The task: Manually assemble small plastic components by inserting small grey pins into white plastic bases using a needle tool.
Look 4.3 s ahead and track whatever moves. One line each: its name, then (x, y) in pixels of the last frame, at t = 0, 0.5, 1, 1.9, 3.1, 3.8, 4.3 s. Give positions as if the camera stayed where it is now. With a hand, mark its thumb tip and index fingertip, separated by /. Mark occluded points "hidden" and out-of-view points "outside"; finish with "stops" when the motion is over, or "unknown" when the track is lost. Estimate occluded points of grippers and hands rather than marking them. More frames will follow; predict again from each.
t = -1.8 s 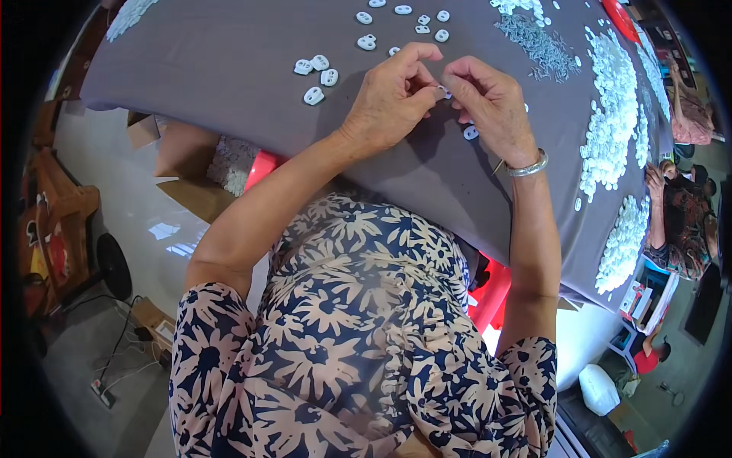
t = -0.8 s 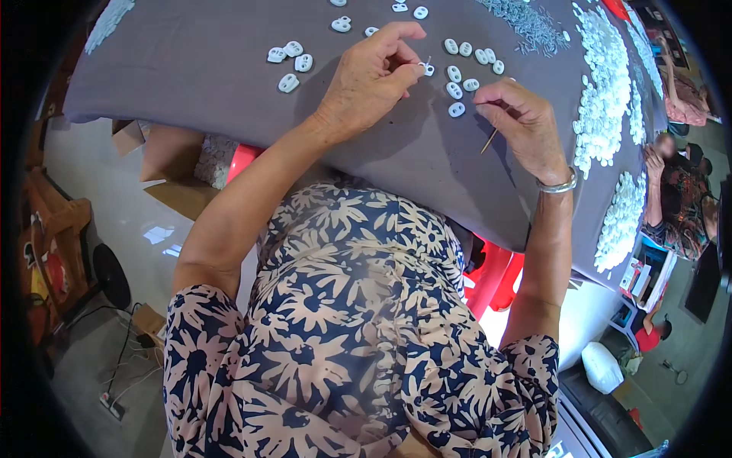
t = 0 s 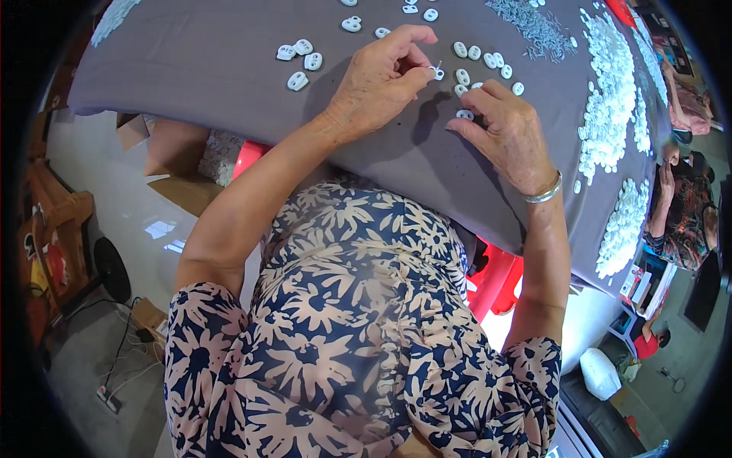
white oval two-hole plastic shell: (464, 116) (482, 119) (458, 125) (449, 115) (475, 121) (451, 125) (448, 123)
right hand: (461, 120)/(471, 106) (485, 122)/(481, 110) (491, 118)/(490, 109) (449, 121)/(455, 109) (478, 126)/(471, 108) (479, 123)/(474, 110) (457, 125)/(455, 110)

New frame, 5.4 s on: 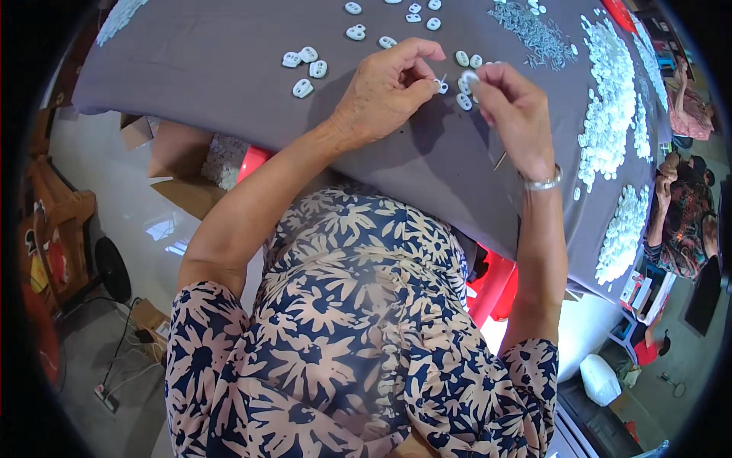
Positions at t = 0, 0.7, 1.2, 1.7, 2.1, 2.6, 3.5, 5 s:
white oval two-hole plastic shell: (470, 79) (446, 67) (444, 70) (438, 79) (442, 79) (444, 84) (432, 117) hidden
left hand: (433, 86)/(440, 64) (434, 85)/(440, 56) (433, 88)/(440, 58) (434, 86)/(441, 58) (434, 85)/(441, 65) (437, 83)/(445, 62) (431, 107)/(446, 83) outside/(358, 9)
right hand: (475, 88)/(474, 89) (453, 64)/(448, 68) (453, 67)/(447, 71) (447, 77)/(440, 75) (441, 94)/(443, 75) (439, 96)/(442, 75) (421, 119)/(442, 114) (474, 55)/(472, 50)

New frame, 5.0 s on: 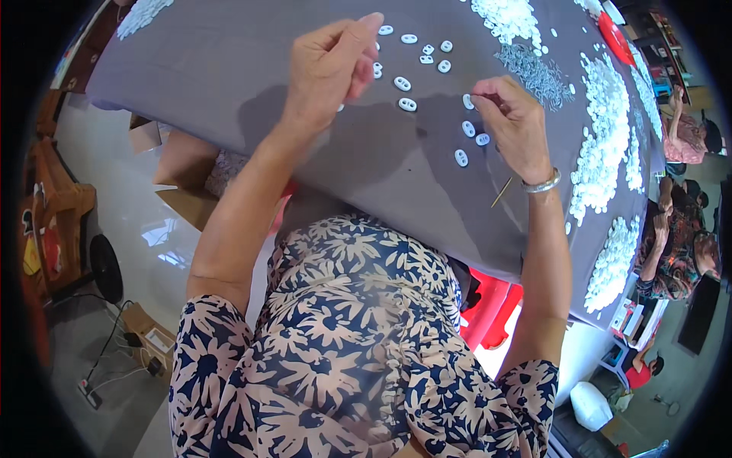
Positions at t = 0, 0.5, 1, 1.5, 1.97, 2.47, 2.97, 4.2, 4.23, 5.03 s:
small white plastic insert: (427, 60) (426, 48) (436, 108) (440, 117) (436, 120) (441, 123) (443, 125) (445, 118) stops
left hand: (377, 22)/(377, 49) (383, 36)/(384, 81) (430, 110)/(435, 81) (434, 119)/(439, 90) (428, 120)/(435, 92) (433, 122)/(440, 97) (437, 125)/(441, 101) (441, 118)/(443, 95) (440, 118)/(443, 95) (435, 118)/(439, 88)
right hand: (478, 98)/(477, 92) (430, 57)/(437, 51) (447, 105)/(447, 102) (450, 118)/(445, 113) (445, 123)/(440, 115) (538, 105)/(538, 99) (521, 98)/(522, 94) (454, 107)/(447, 107) (453, 107)/(447, 107) (446, 105)/(441, 107)

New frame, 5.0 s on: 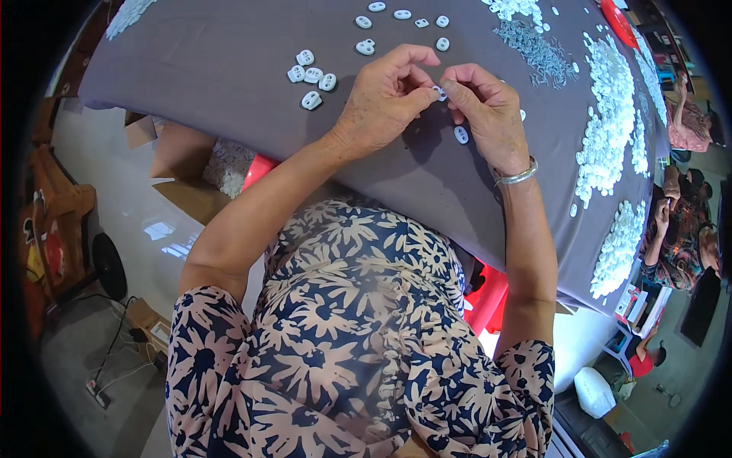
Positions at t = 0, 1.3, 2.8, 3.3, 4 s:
small white plastic insert: (440, 94) hidden (401, 63) (446, 90) (446, 96)
left hand: (435, 95)/(438, 65) (399, 88)/(398, 57) (407, 74)/(412, 47) (434, 93)/(436, 67) (439, 97)/(442, 74)
right hand: (446, 82)/(441, 84) (419, 85)/(423, 85) (423, 86)/(426, 88) (508, 82)/(503, 79) (461, 133)/(467, 131)

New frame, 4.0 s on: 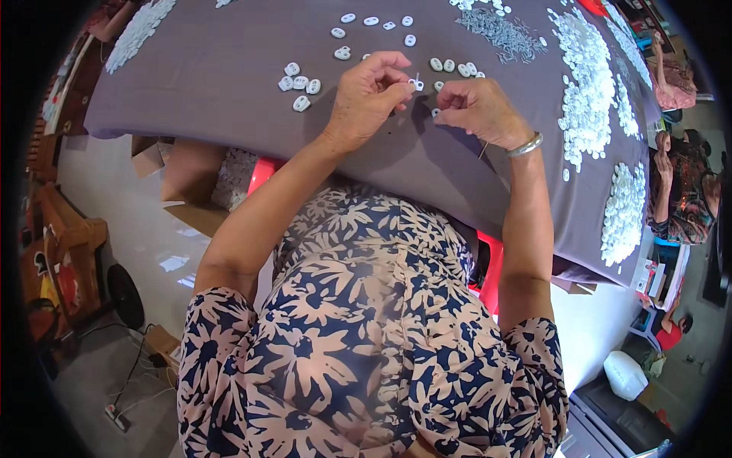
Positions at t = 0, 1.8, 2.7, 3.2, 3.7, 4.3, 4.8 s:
white oval two-hole plastic shell: (437, 113) (429, 83) (418, 86) (421, 83) (423, 87) (414, 92) (415, 107)
small grey pin: (419, 76) (425, 89) hidden hidden hidden hidden hidden
left hand: (411, 86)/(410, 66) (418, 95)/(415, 71) (413, 90)/(398, 59) (412, 89)/(405, 63) (411, 76)/(416, 58) (410, 87)/(402, 66) (407, 103)/(406, 76)
right hand: (439, 117)/(445, 115) (436, 78)/(430, 72) (424, 84)/(421, 82) (417, 96)/(422, 80) (420, 92)/(425, 78) (405, 104)/(417, 77) (403, 117)/(421, 108)

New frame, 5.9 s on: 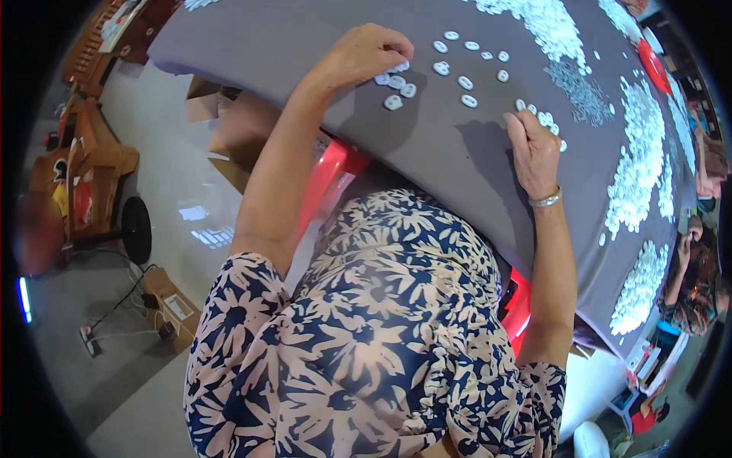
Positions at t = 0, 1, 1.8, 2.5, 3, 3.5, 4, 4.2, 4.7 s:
white plastic toggle piece: (441, 68) (441, 68) (441, 68) (448, 68) (479, 89) (502, 119) (512, 111) (503, 116) (492, 118)
left hand: (405, 58)/(403, 58) (443, 116)/(439, 78) (409, 78)/(409, 75) (445, 75)/(445, 62) (478, 95)/(478, 82) (500, 123)/(503, 104) (505, 113)/(508, 100) (494, 113)/(498, 109) (484, 115)/(489, 113)
right hand: (509, 117)/(513, 125) (510, 114)/(519, 132) (516, 107)/(517, 114) (557, 108)/(559, 108) (524, 108)/(525, 103) (524, 107)/(520, 107) (519, 110)/(514, 110) (529, 108)/(525, 109) (540, 114)/(540, 114)

